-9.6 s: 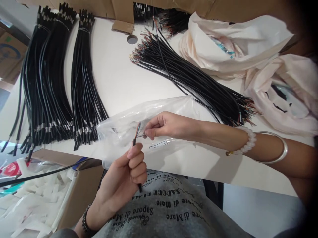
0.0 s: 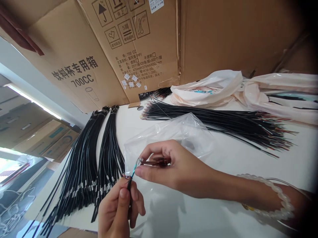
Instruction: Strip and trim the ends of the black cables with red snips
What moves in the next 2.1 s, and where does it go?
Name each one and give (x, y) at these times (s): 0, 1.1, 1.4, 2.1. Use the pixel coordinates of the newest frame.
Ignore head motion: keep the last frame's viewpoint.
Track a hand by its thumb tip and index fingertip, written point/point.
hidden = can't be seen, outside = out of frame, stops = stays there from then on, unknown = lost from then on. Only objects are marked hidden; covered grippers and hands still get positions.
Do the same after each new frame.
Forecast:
red snips: (155, 163) (154, 163) (146, 156) (140, 193)
black cable: (130, 190) (119, 190) (116, 190) (101, 212)
right hand: (131, 183)/(142, 174) (139, 176)/(141, 178) (135, 164)/(145, 168) (131, 205)/(135, 214)

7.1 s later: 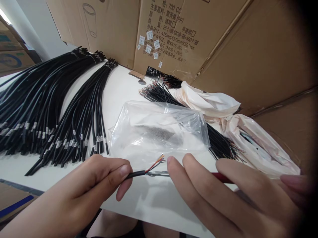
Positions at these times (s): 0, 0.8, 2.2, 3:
red snips: (211, 177) (207, 177) (164, 150) (186, 132)
black cable: (132, 175) (134, 162) (108, 155) (128, 156)
left hand: (123, 174)/(116, 194) (128, 157)/(123, 182) (104, 151)/(88, 178) (130, 156)/(128, 154)
right hand: (217, 177)/(167, 169) (201, 181)/(158, 179) (110, 161)/(134, 148) (148, 137)/(162, 153)

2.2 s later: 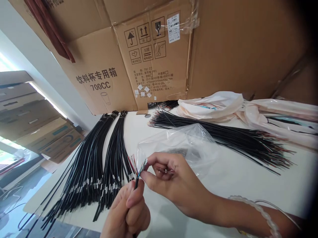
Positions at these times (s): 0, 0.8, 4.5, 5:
red snips: (164, 171) (172, 156) hidden (277, 67)
black cable: (136, 185) (146, 182) hidden (210, 143)
left hand: (133, 183)/(131, 209) (147, 182)/(150, 182) unknown
right hand: (136, 187)/(146, 176) (148, 168)/(164, 174) unknown

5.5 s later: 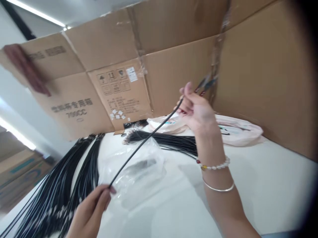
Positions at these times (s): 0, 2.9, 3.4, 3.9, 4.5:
red snips: (204, 87) (236, 149) (201, 200) outside outside
black cable: (142, 143) hidden hidden outside outside
right hand: (177, 78)/(182, 96) (214, 144)/(212, 140) (186, 153)/(182, 149) outside (107, 231)/outside

